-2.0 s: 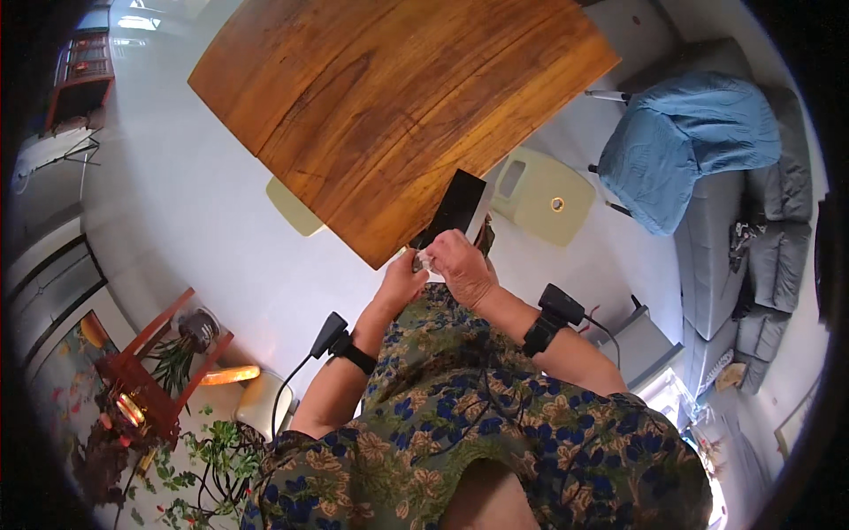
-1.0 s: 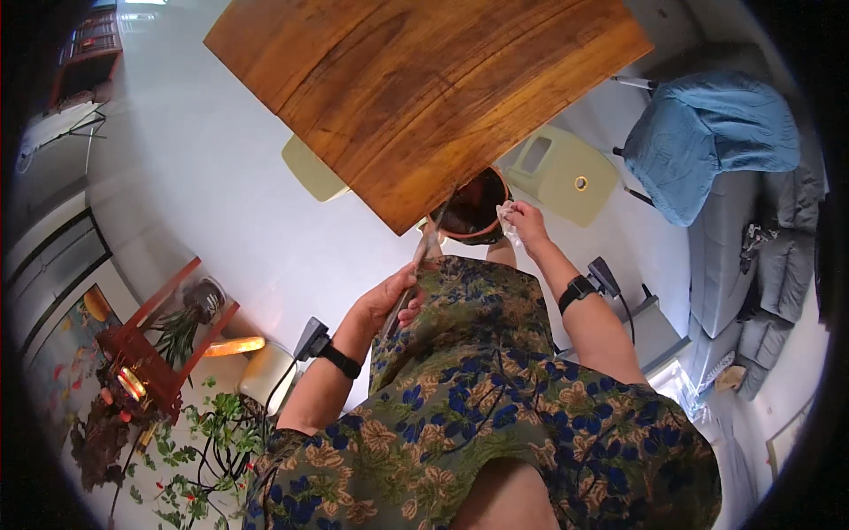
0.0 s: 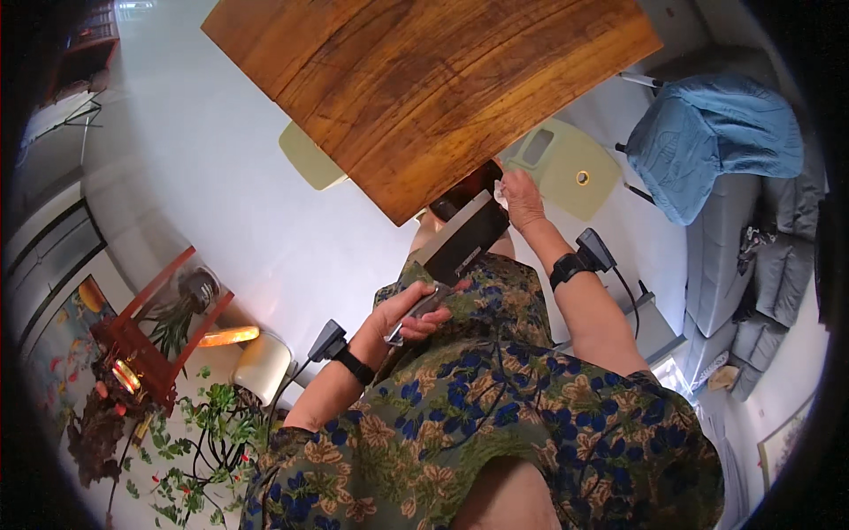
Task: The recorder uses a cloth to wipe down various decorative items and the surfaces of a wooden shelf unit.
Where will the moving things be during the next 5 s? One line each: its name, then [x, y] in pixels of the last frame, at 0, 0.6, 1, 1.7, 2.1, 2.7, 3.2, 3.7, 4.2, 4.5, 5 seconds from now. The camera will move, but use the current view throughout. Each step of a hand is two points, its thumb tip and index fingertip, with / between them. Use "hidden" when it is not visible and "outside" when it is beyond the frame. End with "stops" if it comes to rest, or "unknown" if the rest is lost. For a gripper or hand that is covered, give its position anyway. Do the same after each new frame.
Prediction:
black-bladed cleaver: [456, 249] [447, 253] [445, 239] [456, 242] [437, 226] [435, 138] [400, 112] [395, 104] [397, 99] stops
crumpled white tissue: [500, 192] [457, 211] [513, 189] [497, 194] [476, 201] [499, 202] [536, 134] [521, 33] [502, 123] [489, 145] [491, 133]
left hand: [435, 289]/[464, 285] [433, 288]/[461, 285] [426, 284]/[455, 280] [436, 286]/[466, 288] [417, 273]/[449, 275] [408, 184]/[406, 160] [372, 151]/[361, 135] [366, 144]/[354, 135] [338, 179]/[337, 163] [345, 213]/[351, 197] [366, 213]/[370, 207]
right hand: [502, 189]/[505, 184] [465, 207]/[464, 199] [514, 181]/[513, 177] [502, 189]/[502, 184] [483, 208]/[485, 196] [503, 195]/[505, 190] [537, 127]/[539, 125] [529, 25]/[529, 22] [508, 124]/[507, 120] [498, 139]/[495, 135] [497, 131]/[494, 128]

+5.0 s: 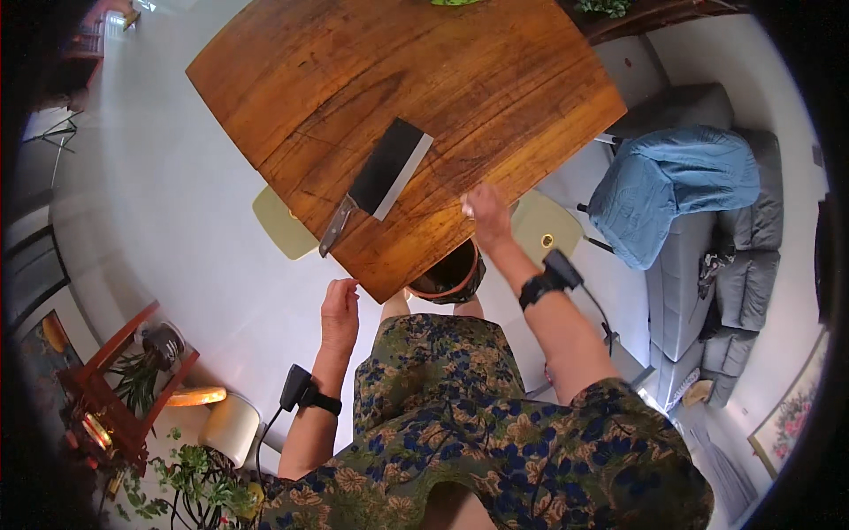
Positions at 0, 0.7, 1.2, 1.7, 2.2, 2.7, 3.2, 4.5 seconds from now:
crumpled white tissue: [467, 208] [443, 252] [427, 281] [513, 304] [506, 321] [512, 403] [526, 407] [479, 398]
left hand: [349, 288]/[353, 283] [360, 299]/[365, 292] [353, 297]/[357, 292] [324, 284]/[329, 280] [330, 300]/[338, 297] [439, 283]/[439, 282] [354, 315]/[362, 308] [289, 303]/[291, 305]
right hand: [473, 206]/[471, 204] [435, 238]/[434, 236] [430, 279]/[431, 277] [517, 294]/[512, 293] [509, 312]/[508, 309] [521, 396]/[518, 398] [535, 393]/[534, 393] [481, 391]/[485, 387]

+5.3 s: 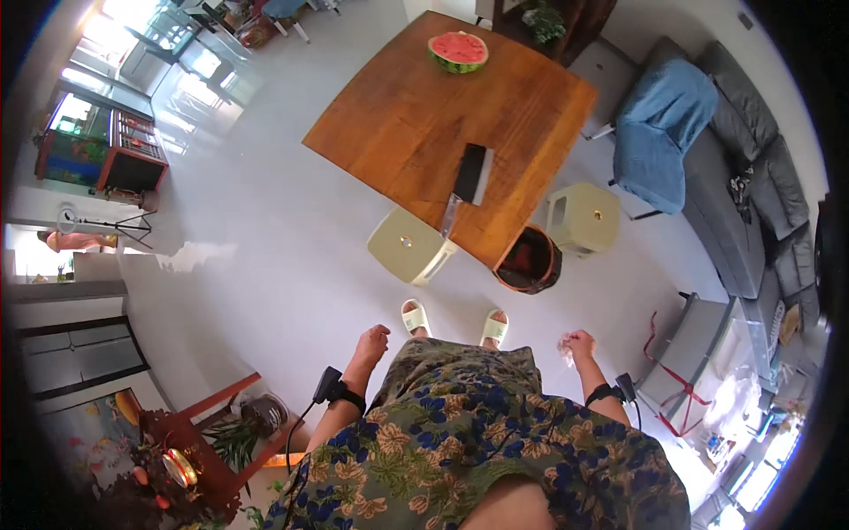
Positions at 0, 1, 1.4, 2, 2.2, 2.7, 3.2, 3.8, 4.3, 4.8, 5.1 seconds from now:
crumpled white tissue: [565, 350] [507, 268] [497, 256] [441, 161] [450, 132] [398, 130] [409, 115] [408, 108] [411, 127] [408, 130] [408, 176]
left hand: [383, 333]/[388, 332] [330, 255]/[335, 254] [344, 206]/[347, 204] [367, 182]/[361, 144] [366, 182]/[360, 145] [367, 184]/[361, 147] [357, 174]/[360, 146] [360, 172]/[362, 148] [357, 172]/[361, 147] [359, 170]/[363, 147] [365, 177]/[362, 146]
right hand: [565, 340]/[567, 337] [514, 264]/[513, 262] [499, 249]/[501, 244] [447, 153]/[446, 154] [458, 125]/[458, 126] [402, 124]/[402, 128] [417, 104]/[418, 107] [407, 107]/[406, 108] [412, 121]/[412, 123] [409, 125]/[409, 131] [412, 172]/[408, 169]

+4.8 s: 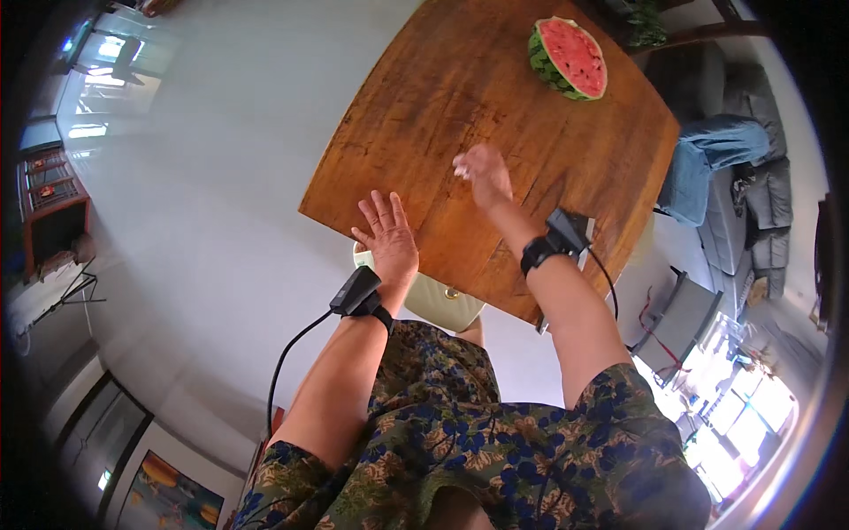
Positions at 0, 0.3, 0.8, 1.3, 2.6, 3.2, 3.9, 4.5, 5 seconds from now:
crumpled white tissue: [460, 167] [469, 243] [470, 215] [476, 199] [505, 144] [486, 114] [350, 129] [475, 106] [459, 168]
right hand: [462, 160]/[461, 168] [472, 235]/[468, 232] [484, 202]/[479, 202] [490, 207]/[499, 181] [507, 143]/[507, 148] [493, 108]/[494, 118] [364, 137]/[355, 131] [481, 95]/[471, 102] [456, 167]/[457, 172]

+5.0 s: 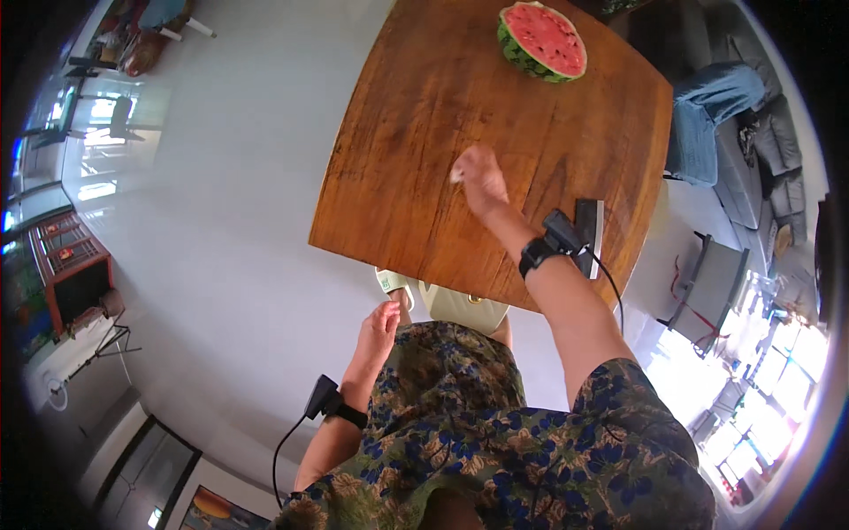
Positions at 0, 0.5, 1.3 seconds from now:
crumpled white tissue: [456, 175] [493, 195] hidden
left hand: [395, 314]/[394, 307] [404, 310]/[404, 301] [425, 301]/[423, 292]
right hand: [453, 175]/[455, 179] [502, 188]/[498, 193] [481, 310]/[477, 308]

